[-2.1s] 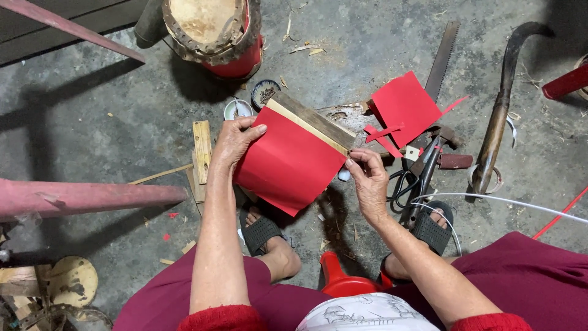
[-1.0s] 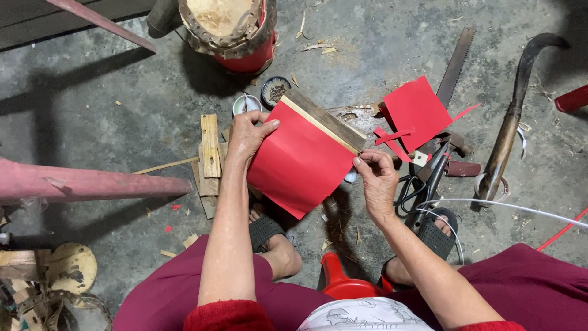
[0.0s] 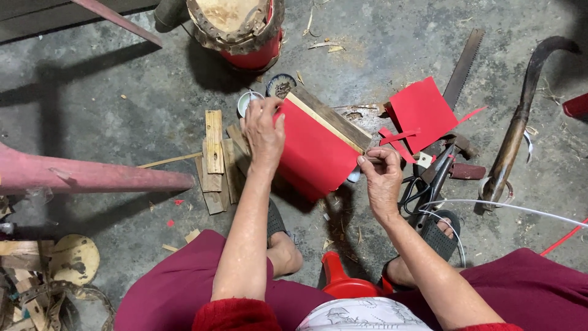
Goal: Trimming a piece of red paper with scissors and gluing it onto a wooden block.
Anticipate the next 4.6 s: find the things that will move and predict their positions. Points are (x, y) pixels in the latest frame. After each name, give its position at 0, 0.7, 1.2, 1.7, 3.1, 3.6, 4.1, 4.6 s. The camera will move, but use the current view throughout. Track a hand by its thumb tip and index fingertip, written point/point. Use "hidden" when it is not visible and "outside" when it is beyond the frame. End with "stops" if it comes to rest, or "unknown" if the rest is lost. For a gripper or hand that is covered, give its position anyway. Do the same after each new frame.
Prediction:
large red paper sheet: (314, 152) (304, 149) (315, 155) (310, 156) (321, 149) (319, 141) (327, 139) (328, 134)
left hand: (281, 118)/(281, 104) (341, 136)/(309, 110) (302, 102)/(288, 91) (290, 99)/(290, 97) (285, 122)/(275, 111) (286, 126)/(282, 128) (292, 125)/(288, 124) (299, 147)/(290, 138)
right hand: (359, 157)/(369, 155) (363, 163)/(348, 141) (346, 167)/(349, 145) (339, 164)/(338, 143) (360, 123)/(357, 128) (392, 121)/(369, 141) (362, 135)/(359, 136) (362, 119)/(357, 125)

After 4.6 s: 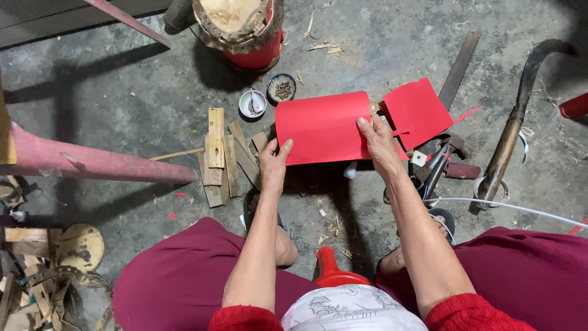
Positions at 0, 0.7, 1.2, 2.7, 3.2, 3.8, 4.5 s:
large red paper sheet: (323, 128) (323, 114) (322, 116) (318, 118) (351, 112) (349, 183) (350, 148)
hollow wooden slat cylinder: (323, 131) (322, 129) (321, 131) (319, 132) (320, 114) (318, 137) (314, 129)
left hand: (296, 141)/(289, 133) (301, 124)/(286, 110) (296, 125)/(287, 123) (301, 137)/(265, 125) (348, 141)/(327, 142) (343, 174)/(344, 182) (336, 159)/(333, 160)
right hand: (355, 112)/(350, 119) (347, 123)/(353, 122) (356, 128)/(352, 126) (349, 131)/(349, 126) (381, 124)/(371, 111) (351, 161)/(339, 163) (360, 135)/(354, 130)

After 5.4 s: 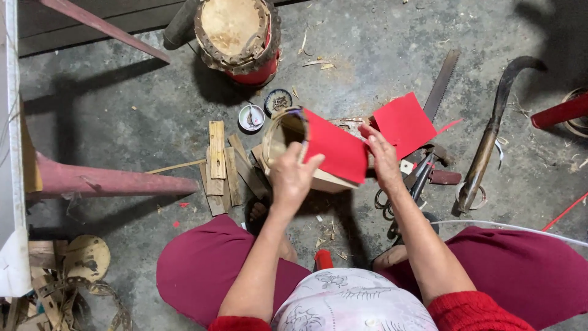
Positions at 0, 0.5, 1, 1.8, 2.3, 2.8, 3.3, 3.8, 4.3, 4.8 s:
large red paper sheet: (334, 149) (322, 148) (312, 145) (306, 140) (309, 146) (315, 147) (317, 144) (321, 144) (312, 144) (314, 146)
hollow wooden slat cylinder: (311, 151) (321, 168) (314, 165) (319, 157) (324, 162) (332, 155) stops
left hand: (324, 162)/(308, 159) (291, 150)/(285, 151) (287, 148)/(282, 151) (294, 160)/(290, 164) (307, 167)/(301, 171) (326, 170)/(319, 180) (322, 171)/(314, 160) (323, 163)/(321, 149) (323, 164)/(324, 145) (323, 162)/(325, 153)
right hand: (371, 136)/(363, 123) (360, 149)/(358, 136) (340, 148)/(351, 147) (337, 152)/(356, 133) (336, 138)/(356, 125) (331, 134)/(354, 115) (332, 135)/(353, 116) (334, 136)/(353, 116) (336, 130)/(338, 116) (333, 141)/(333, 132)

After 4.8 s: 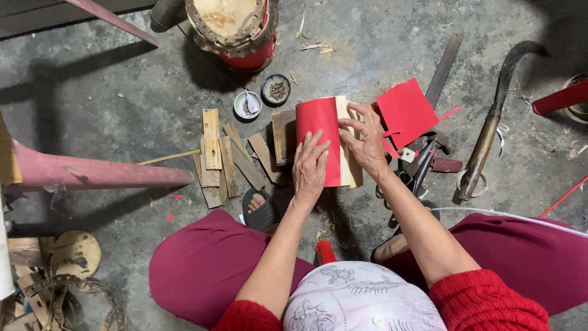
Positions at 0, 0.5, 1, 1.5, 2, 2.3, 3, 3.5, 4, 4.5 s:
large red paper sheet: (318, 136) (314, 134) (314, 134) (314, 135) (317, 133) (318, 133) (316, 133) (327, 130) (337, 140) (345, 144)
hollow wooden slat cylinder: (339, 143) (339, 143) (340, 143) (341, 142) (344, 141) (344, 142) (342, 141) (348, 140) (353, 141) (361, 140)
small white glue bottle: hidden hidden hidden hidden hidden (372, 170) (404, 142) (372, 117) (367, 115) (382, 130)
left hand: (328, 152)/(330, 143) (334, 150)/(327, 146) (332, 150)/(327, 151) (329, 151)/(325, 153) (330, 149)/(325, 152) (332, 149)/(327, 151) (328, 148)/(318, 121) (343, 152)/(341, 134) (341, 149)/(343, 139) (351, 150)/(346, 127)
right hand: (338, 131)/(338, 121) (336, 126)/(338, 117) (353, 176)/(354, 176) (353, 172)/(358, 171) (359, 170)/(358, 175) (376, 166)/(373, 170) (406, 142)/(408, 144) (378, 114)/(372, 115) (373, 112)/(367, 114) (392, 128)/(380, 128)

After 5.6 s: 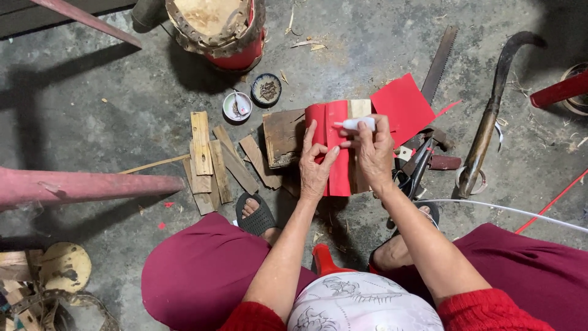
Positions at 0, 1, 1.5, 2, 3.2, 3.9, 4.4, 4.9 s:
small white glue bottle: (358, 124) (351, 111) (350, 116) (350, 116) (383, 128) (366, 120) (352, 110) (350, 108)
left hand: (340, 149)/(332, 155) (345, 149)/(334, 153) (345, 148)/(334, 153) (344, 149)/(334, 153) (346, 148)/(338, 154) (339, 156)/(345, 143) (334, 156)/(337, 129) (347, 149)/(337, 127)
right hand: (361, 121)/(360, 120) (351, 108)/(353, 107) (349, 114)/(352, 112) (347, 118)/(352, 115) (392, 126)/(384, 125) (367, 119)/(370, 117) (348, 108)/(354, 105) (347, 107)/(352, 105)

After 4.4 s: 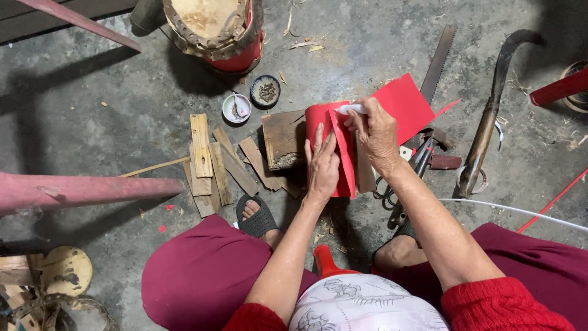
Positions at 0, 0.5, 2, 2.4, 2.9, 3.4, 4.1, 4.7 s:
small white glue bottle: (352, 109) (350, 108) (346, 109) (346, 107) (349, 111) (351, 105) (351, 109) (392, 128)
left hand: (334, 157)/(337, 129) (347, 149)/(337, 127) (347, 151)/(345, 128) (348, 152)/(346, 128) (348, 154)/(347, 129) (349, 152)/(345, 138) (350, 151)/(344, 138) (334, 145)/(332, 123)
right hand: (348, 108)/(353, 105) (347, 107)/(352, 105) (342, 111)/(348, 112) (342, 108)/(349, 109) (344, 112)/(352, 112) (347, 107)/(354, 108) (344, 109)/(352, 108) (402, 129)/(392, 125)

